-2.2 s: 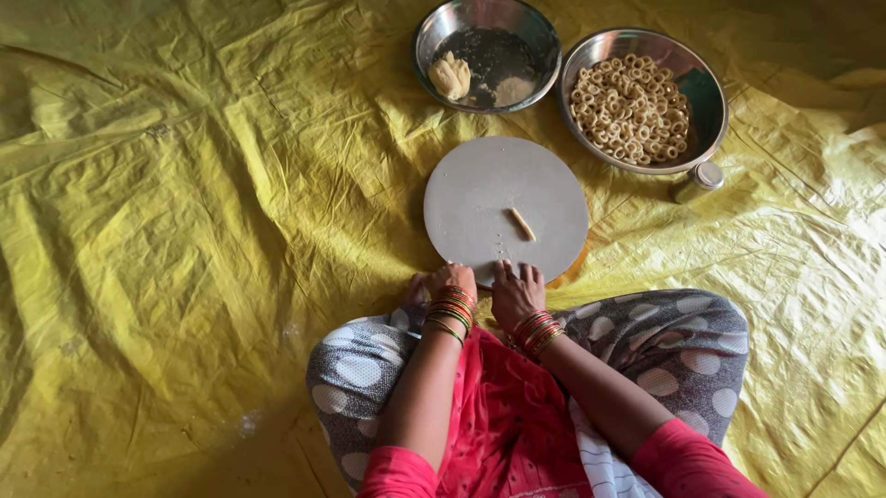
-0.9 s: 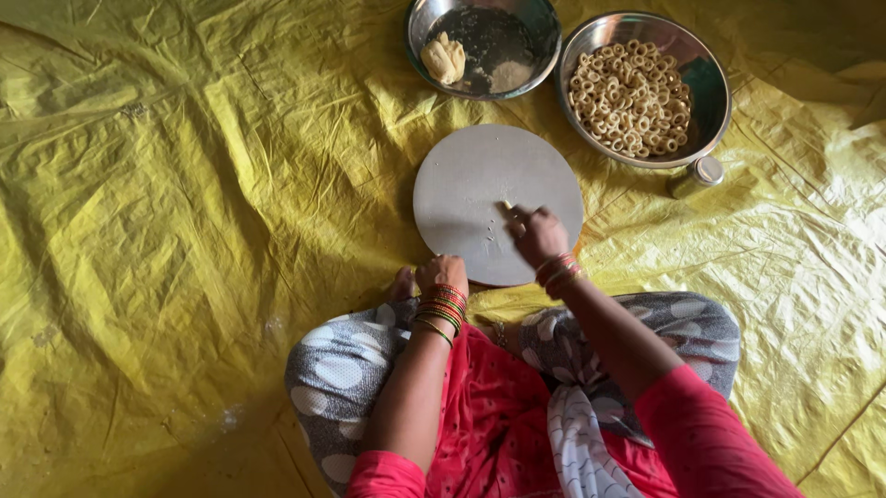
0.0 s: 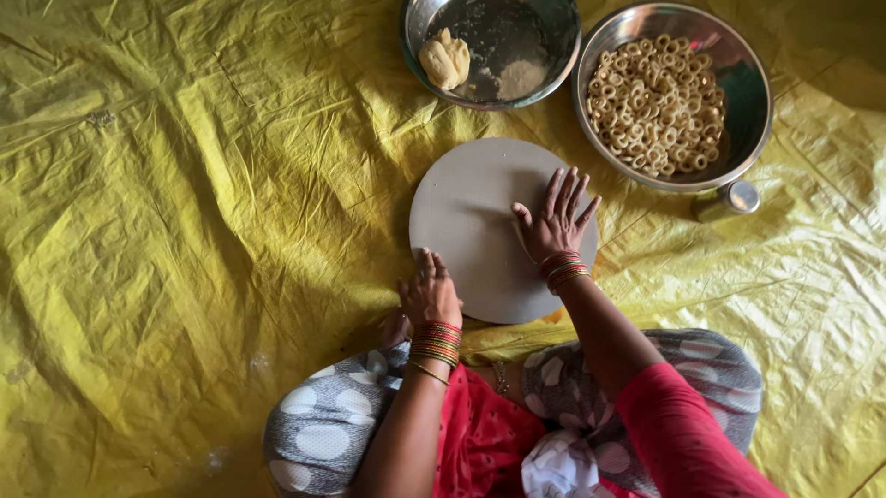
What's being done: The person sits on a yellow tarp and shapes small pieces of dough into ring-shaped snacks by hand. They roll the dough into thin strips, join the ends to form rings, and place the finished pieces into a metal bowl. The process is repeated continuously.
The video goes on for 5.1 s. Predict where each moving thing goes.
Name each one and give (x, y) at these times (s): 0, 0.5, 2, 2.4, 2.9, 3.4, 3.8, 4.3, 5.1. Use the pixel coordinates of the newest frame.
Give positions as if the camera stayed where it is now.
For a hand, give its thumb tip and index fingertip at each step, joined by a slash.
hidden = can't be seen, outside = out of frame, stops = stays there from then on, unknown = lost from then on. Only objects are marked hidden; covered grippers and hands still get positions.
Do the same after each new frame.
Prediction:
dough strip: (511, 306) (511, 306) (511, 306) (511, 306) (511, 306) (494, 321) hidden hidden hidden
left hand: (450, 291)/(431, 257) (438, 283)/(431, 255) (442, 283)/(433, 253) (438, 285)/(431, 261) (452, 300)/(433, 253) (451, 281)/(450, 279) (450, 275)/(451, 277) (458, 281)/(440, 256) (447, 300)/(440, 279)
right hand: (512, 205)/(559, 170) (495, 220)/(538, 183) (515, 229)/(562, 201) (511, 243)/(557, 213) (513, 234)/(546, 204) (489, 219)/(527, 192) (450, 230)/(480, 193) (470, 213)/(506, 179) (501, 194)/(543, 171)

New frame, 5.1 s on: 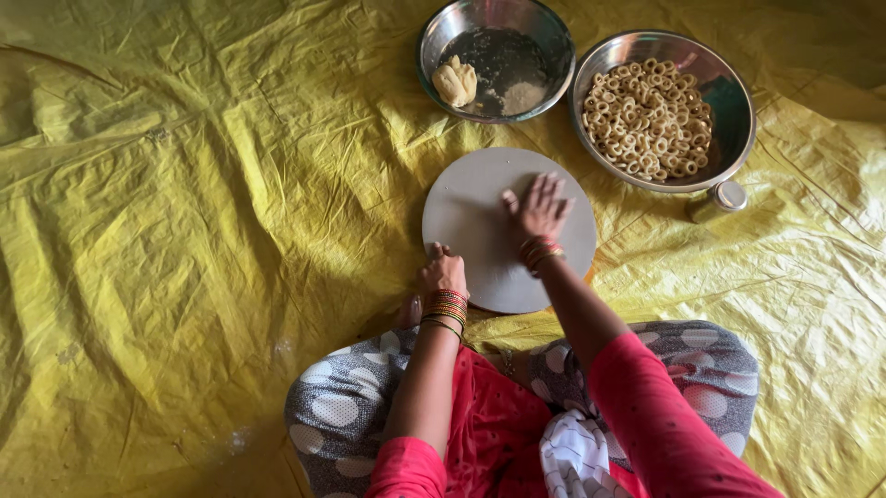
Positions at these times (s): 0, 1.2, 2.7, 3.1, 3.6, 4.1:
left hand: (457, 287)/(451, 269) (454, 265)/(454, 268) (457, 319)/(441, 298) (428, 296)/(415, 278) (420, 279)/(410, 266) (415, 273)/(404, 262)
right hand: (506, 192)/(544, 172) (469, 224)/(500, 186) (516, 233)/(557, 204) (479, 263)/(510, 224) (513, 232)/(556, 204) (526, 221)/(581, 197)

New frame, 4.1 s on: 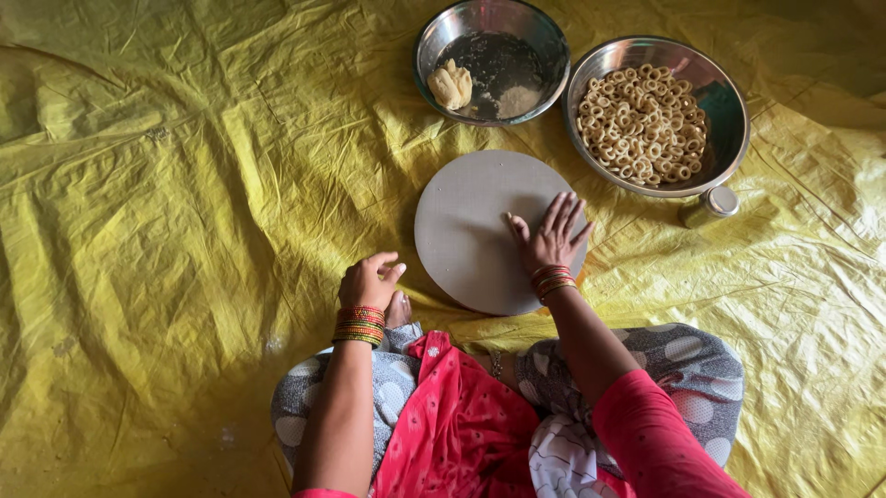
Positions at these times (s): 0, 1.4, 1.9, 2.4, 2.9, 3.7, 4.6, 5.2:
dough strip: (511, 220) hidden (456, 243) (472, 227) (468, 227) (472, 230) (492, 271) (504, 251)
left hand: (402, 266)/(393, 255) (413, 269)/(399, 246) (410, 273)/(398, 250) (410, 270)/(398, 252) (417, 272)/(405, 257) (415, 268)/(403, 258) (406, 241)/(401, 245) (411, 244)/(405, 246)
right hand: (511, 214)/(564, 191) (431, 282)/(456, 232) (441, 270)/(475, 228) (477, 226)/(521, 196) (484, 226)/(517, 192) (438, 277)/(480, 239) (454, 208)/(486, 172) (488, 201)/(523, 167)

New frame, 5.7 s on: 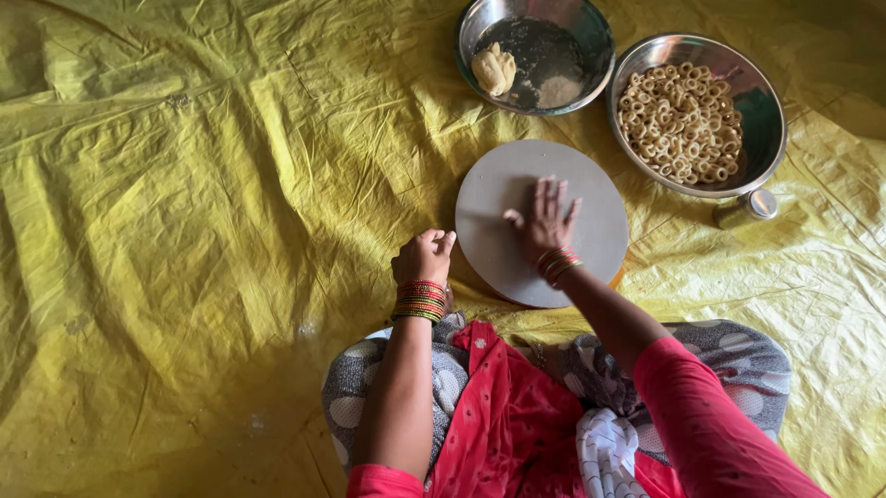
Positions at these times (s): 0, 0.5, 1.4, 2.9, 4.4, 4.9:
dough strip: hidden hidden (572, 224) hidden (550, 225) (542, 225)
left hand: (452, 234)/(441, 239) (459, 236)/(447, 239) (456, 238)/(444, 240) (464, 238)/(451, 242) (446, 250)/(444, 242) (522, 277)/(515, 258)
right hand: (509, 210)/(544, 175) (528, 229)/(553, 191) (596, 188)/(638, 169) (491, 223)/(521, 180) (567, 249)/(572, 244) (563, 240)/(562, 240)

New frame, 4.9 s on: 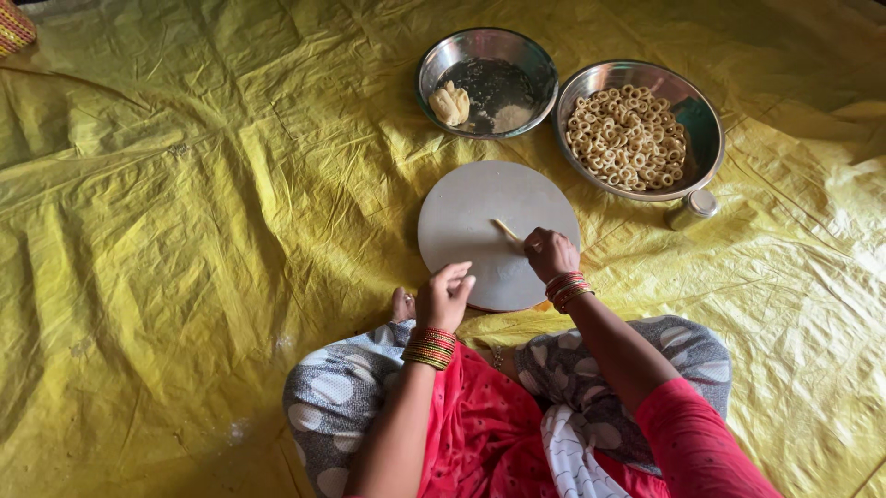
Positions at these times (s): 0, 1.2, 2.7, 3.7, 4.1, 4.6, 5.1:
dough strip: (511, 234) (489, 262) (487, 269) hidden hidden hidden hidden
left hand: (474, 275)/(469, 259) (470, 263)/(477, 259) (482, 264)/(483, 252) (486, 272)/(496, 248) (477, 278)/(497, 251) (475, 272)/(463, 241) (481, 266)/(461, 241)
right hand: (528, 245)/(527, 245) (506, 264)/(500, 260) (491, 276)/(487, 277) (495, 272)/(489, 275) (498, 276)/(492, 279) (509, 257)/(503, 258) (508, 244)/(515, 231)

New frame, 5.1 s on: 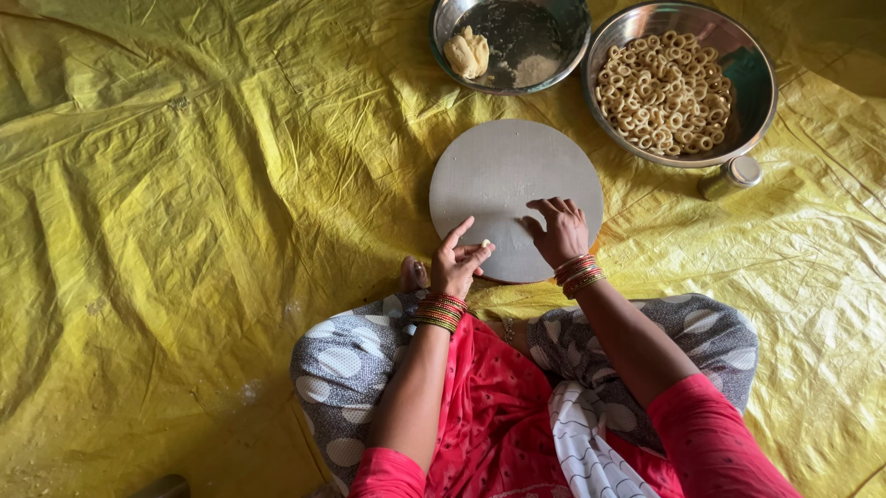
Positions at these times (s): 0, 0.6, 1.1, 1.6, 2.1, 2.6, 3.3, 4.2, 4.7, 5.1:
dough strip: hidden (524, 222) (524, 222) (524, 222) (524, 222) (527, 226) (494, 245) (500, 245) (492, 246) (490, 239)
left hand: (488, 246)/(469, 216) (479, 244)/(483, 226) (480, 244)/(478, 233) (487, 249)/(478, 229) (479, 249)/(460, 227) (465, 248)/(463, 233) (487, 256)/(490, 246) (485, 257)/(484, 243) (485, 248)/(480, 231) (491, 248)/(489, 234)
right hand: (520, 220)/(529, 206) (500, 251)/(490, 239) (500, 251)/(492, 240) (500, 247)/(490, 241) (644, 160)/(656, 135) (529, 227)/(542, 221) (511, 247)/(505, 239) (506, 245)/(501, 240) (500, 250)/(498, 233) (504, 244)/(501, 223)

